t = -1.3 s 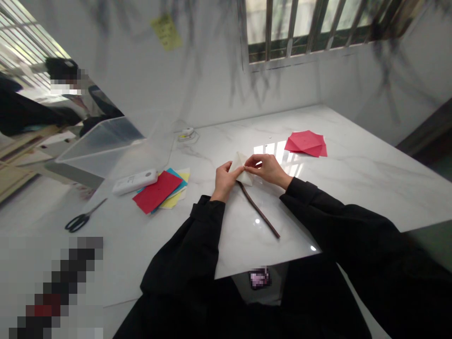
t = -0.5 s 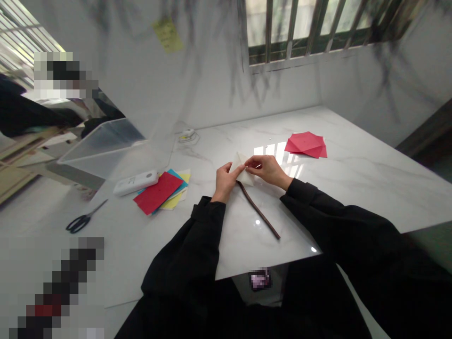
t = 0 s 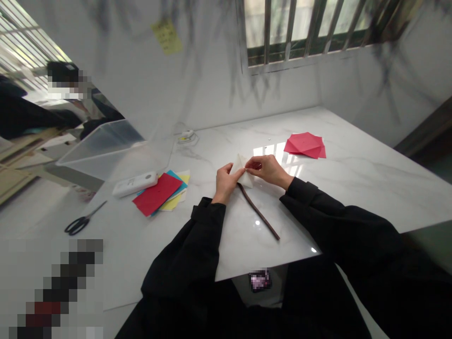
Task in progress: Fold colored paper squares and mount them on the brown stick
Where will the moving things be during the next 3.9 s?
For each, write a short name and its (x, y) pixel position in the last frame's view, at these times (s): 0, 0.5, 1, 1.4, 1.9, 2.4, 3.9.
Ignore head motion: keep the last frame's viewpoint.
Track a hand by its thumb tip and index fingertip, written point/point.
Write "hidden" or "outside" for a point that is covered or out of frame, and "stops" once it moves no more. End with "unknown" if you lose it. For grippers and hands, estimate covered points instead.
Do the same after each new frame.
cream paper square: (242, 169) (244, 171) (237, 166) (235, 166) (234, 165) (241, 161) (242, 163)
left hand: (246, 168)/(243, 167) (245, 169)/(239, 164) (234, 167)/(228, 160) (231, 165)/(225, 160) (229, 162)/(225, 159) (243, 169)/(234, 158) (230, 158)/(231, 172)
right hand: (248, 170)/(246, 170) (254, 163)/(247, 162) (259, 169)/(255, 169) (257, 174)/(255, 174) (269, 155)/(264, 155) (250, 162)/(251, 145) (256, 164)/(254, 142)

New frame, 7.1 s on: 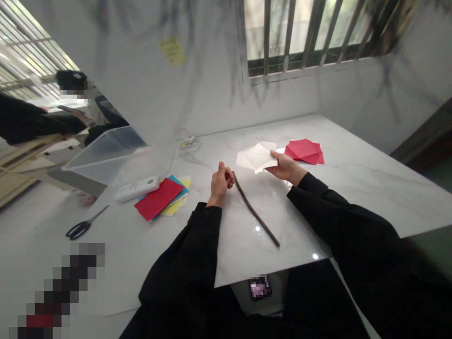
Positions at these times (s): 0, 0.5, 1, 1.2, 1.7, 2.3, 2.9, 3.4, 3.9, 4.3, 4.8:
cream paper square: (256, 157) (291, 146) (307, 147) stops
red paper square: (160, 199) (160, 199) (160, 199) (160, 199) (152, 202) (165, 187) (170, 169) (236, 175) (237, 173) (240, 174) (236, 169)
right hand: (270, 152)/(265, 151) (288, 155)/(290, 147) (280, 153)/(287, 144) (257, 167)/(256, 161) (261, 162)/(259, 158) (268, 160)/(263, 157) (268, 161)/(263, 158) (262, 153)/(255, 159) (245, 173)/(246, 175) (245, 173)/(247, 176) (251, 162)/(248, 169)

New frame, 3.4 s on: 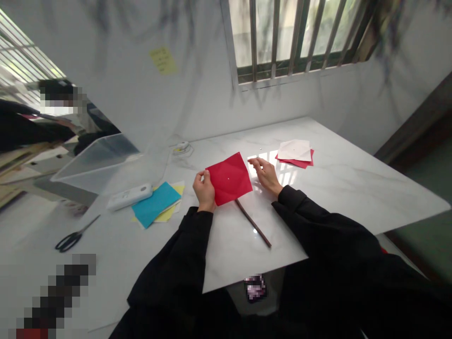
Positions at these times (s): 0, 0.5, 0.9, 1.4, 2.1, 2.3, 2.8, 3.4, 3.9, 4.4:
red paper square: (229, 179) (229, 177) (232, 178) (227, 173) (232, 177) (233, 178) (237, 182) (237, 182) (244, 171) (244, 170)
left hand: (206, 165)/(208, 172) (207, 168)/(213, 172) (225, 173)/(227, 170) (226, 175)/(224, 171) (228, 175)/(225, 175) (231, 176)/(229, 175) (236, 179)/(233, 180) (230, 174)/(229, 180) (234, 183)/(229, 166) (239, 181)/(236, 179)
right hand: (253, 158)/(248, 163) (238, 177)/(239, 179) (238, 177)/(240, 180) (243, 166)/(241, 173) (239, 176)/(239, 177) (238, 177)/(238, 179) (237, 179)/(240, 181) (237, 181)/(240, 183) (244, 169)/(245, 170) (241, 173)/(245, 175)

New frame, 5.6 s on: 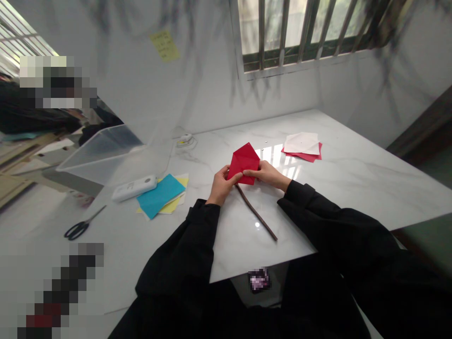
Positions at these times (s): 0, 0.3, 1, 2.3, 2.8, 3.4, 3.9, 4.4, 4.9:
red paper square: (244, 164) (241, 163) (239, 167) (243, 171) (240, 175) (242, 168) stops
left hand: (243, 173)/(238, 168) (241, 171)/(236, 167) (241, 171)/(237, 167) (239, 172)/(231, 162) (240, 173)/(230, 159) (239, 168)/(238, 166) (241, 170)/(241, 171) stops
right hand: (242, 172)/(248, 174) (244, 164)/(248, 172) (242, 170)/(244, 175) (252, 153)/(250, 164) (242, 171)/(245, 177) (244, 168)/(243, 168) stops

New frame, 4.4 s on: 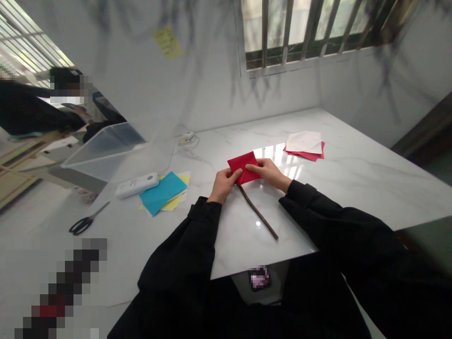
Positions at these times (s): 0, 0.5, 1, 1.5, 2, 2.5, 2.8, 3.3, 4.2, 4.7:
left hand: (244, 169)/(244, 169) (244, 169)/(243, 169) (243, 169)/(242, 169) (236, 165)/(235, 167) (238, 167)/(238, 170) (238, 168)/(238, 170) (238, 168)/(237, 170) (239, 170)/(238, 171) (241, 171)/(241, 170) (242, 170)/(242, 168)
right hand: (244, 167)/(244, 167) (244, 166)/(244, 167) (242, 169)/(242, 170) (268, 154)/(268, 153) (261, 158)/(262, 157) (263, 155)/(264, 156) (260, 154)/(262, 156) (253, 157)/(256, 157) (242, 172)/(244, 173) (241, 171)/(244, 173)

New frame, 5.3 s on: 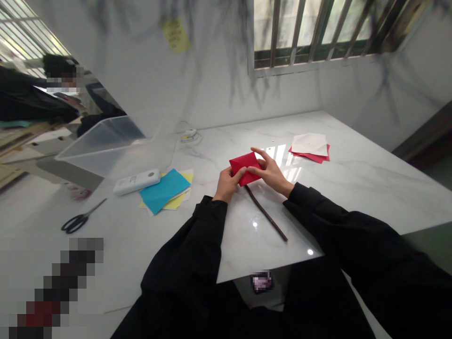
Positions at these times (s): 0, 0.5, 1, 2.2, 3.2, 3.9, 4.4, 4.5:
red paper square: (246, 169) (247, 168) (247, 169) (247, 170) (249, 170) (263, 162) (265, 168) (265, 169)
brown stick: (263, 209) (263, 209) (263, 209) (263, 209) (263, 209) (228, 213) (230, 206) (230, 207)
left hand: (248, 167)/(246, 167) (248, 167)/(246, 165) (248, 167)/(246, 164) (248, 168)/(245, 166) (245, 164)/(243, 163) (243, 176)/(240, 164) (253, 179)/(255, 170) (254, 180)/(256, 170)
right hand: (247, 168)/(250, 149) (247, 168)/(248, 161) (247, 168)/(247, 163) (247, 168)/(247, 165) (251, 169)/(249, 165) (264, 163)/(262, 162) (261, 166)/(261, 167) (261, 166)/(260, 167)

